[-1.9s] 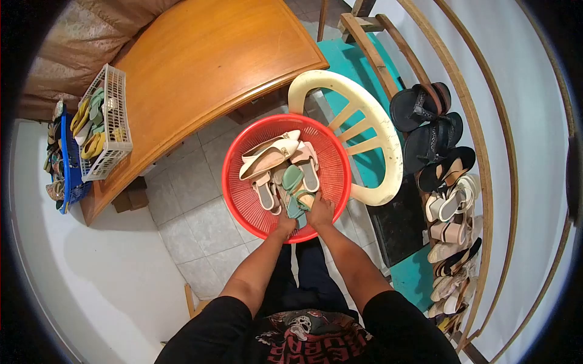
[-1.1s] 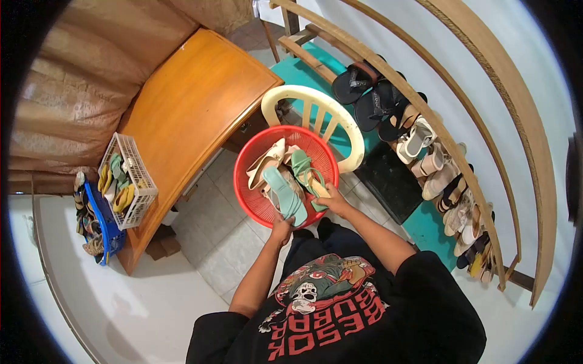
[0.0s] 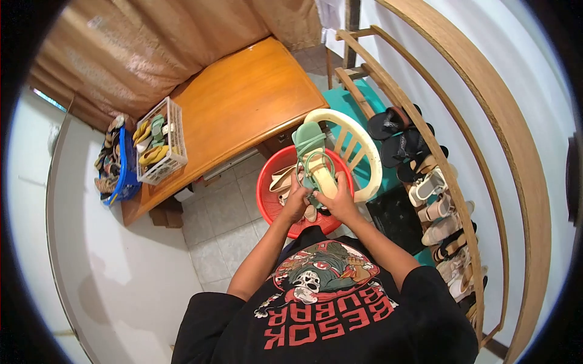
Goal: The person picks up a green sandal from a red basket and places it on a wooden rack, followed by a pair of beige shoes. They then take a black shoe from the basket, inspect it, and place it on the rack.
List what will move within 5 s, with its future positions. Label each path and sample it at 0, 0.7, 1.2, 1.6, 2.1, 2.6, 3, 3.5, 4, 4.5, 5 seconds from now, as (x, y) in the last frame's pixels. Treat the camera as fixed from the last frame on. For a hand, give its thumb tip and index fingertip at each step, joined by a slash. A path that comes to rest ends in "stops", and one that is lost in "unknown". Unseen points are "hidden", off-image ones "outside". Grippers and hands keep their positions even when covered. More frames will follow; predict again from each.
green sandal with cream insole: (317, 166) (290, 167) (289, 167) (324, 160) (328, 148) (351, 104) (371, 98) (386, 98) (386, 99) stops
mint green sandal: (303, 170) (275, 169) (271, 165) (307, 155) hidden hidden hidden hidden hidden hidden hidden
left hand: (310, 189)/(304, 165) (289, 182)/(281, 165) (275, 185)/(276, 166) (304, 177)/(304, 155) (310, 170)/(308, 144) (329, 115)/(337, 105) (354, 93)/(362, 92) (372, 91)/(377, 95) (375, 100)/(376, 103) (380, 101)/(379, 106) (380, 97)/(381, 99)
right hand: (316, 194)/(331, 178) (301, 188)/(304, 181) (285, 190)/(292, 185) (312, 186)/(319, 182) (317, 171)/(324, 168) (334, 119)/(343, 121) (357, 98)/(363, 105) (374, 94)/(381, 103) (373, 98)/(382, 103) (372, 102)/(391, 103) (369, 99)/(389, 104)

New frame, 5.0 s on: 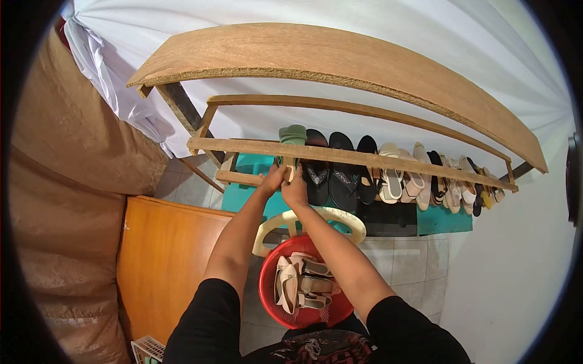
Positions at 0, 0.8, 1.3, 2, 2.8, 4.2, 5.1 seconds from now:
pair of cream pointed heels: (287, 284) (287, 284) (287, 284) (287, 284) (287, 281) (297, 283) (314, 266)
left hand: (284, 164)/(281, 161) (264, 187)/(260, 172) (279, 271)/(278, 257) (283, 309)/(282, 303) (293, 305)/(283, 296) (295, 305)/(284, 295) (297, 280)/(300, 265)
right hand: (284, 180)/(302, 163) (298, 199)/(316, 177) (325, 264)/(327, 246) (327, 303)/(323, 294) (295, 316)/(293, 308) (306, 313)/(310, 289) (324, 317)/(324, 294)

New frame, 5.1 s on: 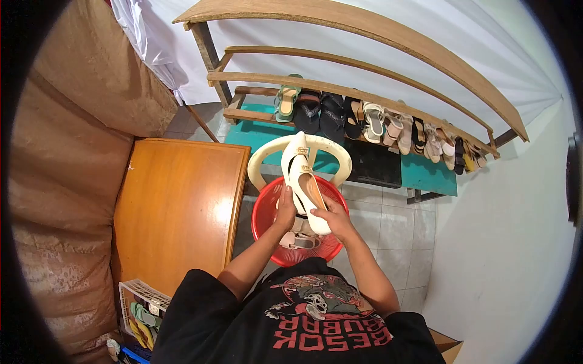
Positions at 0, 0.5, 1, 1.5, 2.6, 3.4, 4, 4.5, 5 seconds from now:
pair of cream pointed heels: (304, 184) (317, 189) (327, 190) (319, 190) (276, 185) (275, 192) (253, 119) (260, 95) (266, 100)
left hand: (289, 187)/(292, 178) (305, 197)/(311, 189) (320, 200)/(320, 192) (317, 204)/(314, 195) (260, 187)/(266, 179) (265, 199)/(262, 188) (241, 120)/(253, 118) (247, 92)/(258, 95) (254, 97)/(260, 99)
right hand: (312, 211)/(312, 195) (322, 209)/(327, 188) (346, 206)/(342, 191) (338, 195)/(332, 185) (292, 196)/(287, 182) (292, 208)/(290, 194) (262, 128)/(265, 124) (266, 94)/(268, 94) (272, 99)/(273, 101)

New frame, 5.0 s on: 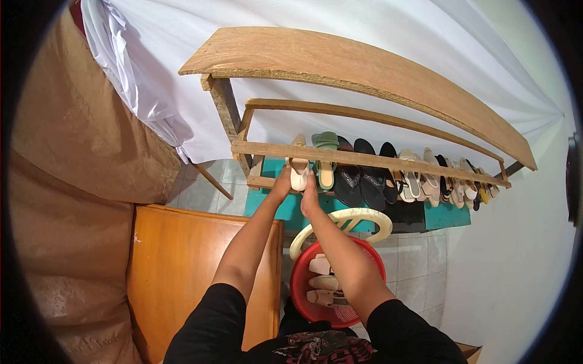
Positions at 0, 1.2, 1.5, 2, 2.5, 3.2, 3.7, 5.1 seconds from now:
pair of beige sandals with gray insoles: (326, 298) (326, 298) (326, 298) (326, 298) (326, 298) (326, 298) (322, 297) (378, 256)
left hand: (286, 165)/(290, 164) (284, 165)/(294, 164) (286, 166)/(296, 167) (279, 205)/(281, 194) (322, 293)/(326, 292) (323, 305)/(325, 304) (334, 297)/(339, 297) (388, 300)/(369, 283)
right hand: (313, 171)/(308, 169) (307, 174)/(308, 168) (314, 173)/(308, 169) (339, 251)/(323, 248) (355, 296)/(349, 291) (360, 304)/(357, 299) (345, 305)/(347, 290) (403, 294)/(399, 280)

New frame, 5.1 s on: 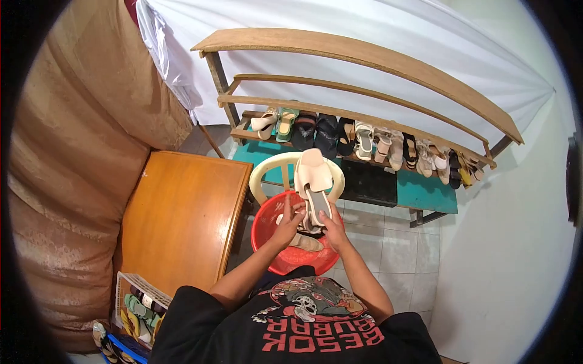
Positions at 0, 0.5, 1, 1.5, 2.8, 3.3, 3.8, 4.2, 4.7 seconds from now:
pair of beige sandals with gray insoles: (314, 187) (306, 188) (285, 182) (275, 168) (236, 171) (231, 127) (245, 115) (250, 115) (249, 115)
left hand: (303, 210)/(290, 193) (303, 211)/(293, 195) (282, 208)/(271, 193) (262, 189)/(263, 175) (237, 194)/(235, 180) (225, 138)/(233, 135) (236, 116)/(242, 120) (241, 112)/(247, 118) (242, 113)/(250, 117)
right hand: (322, 211)/(324, 202) (311, 214)/(311, 207) (291, 204)/(290, 199) (274, 190)/(272, 183) (245, 195)/(249, 190) (229, 135)/(234, 138) (241, 117)/(247, 123) (245, 114)/(248, 119) (240, 113)/(251, 116)

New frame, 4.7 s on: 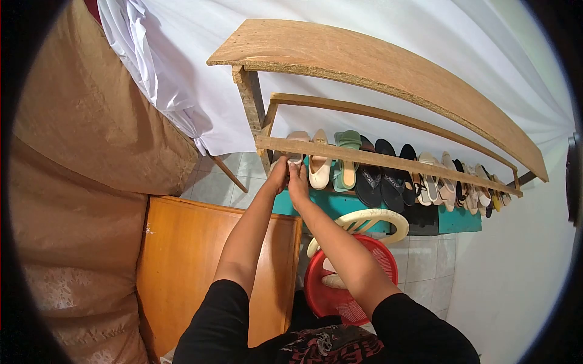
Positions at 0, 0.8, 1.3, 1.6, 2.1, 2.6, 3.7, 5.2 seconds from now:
pair of beige mesh flats: (334, 282) (334, 282) (334, 282) (334, 282) (334, 282) (334, 282) (340, 281) (393, 249)
left hand: (287, 156)/(298, 159) (280, 159)/(290, 160) (282, 206)/(279, 195) (304, 242)/(303, 231) (338, 299)/(336, 290) (342, 304)/(339, 297) (341, 282)/(341, 284) (413, 289)/(406, 268)
right hand: (292, 163)/(301, 160) (289, 175)/(304, 174) (317, 219)/(319, 212) (349, 247)/(337, 243) (387, 301)/(382, 299) (379, 310)/(374, 308) (363, 290)/(367, 274) (416, 285)/(415, 269)

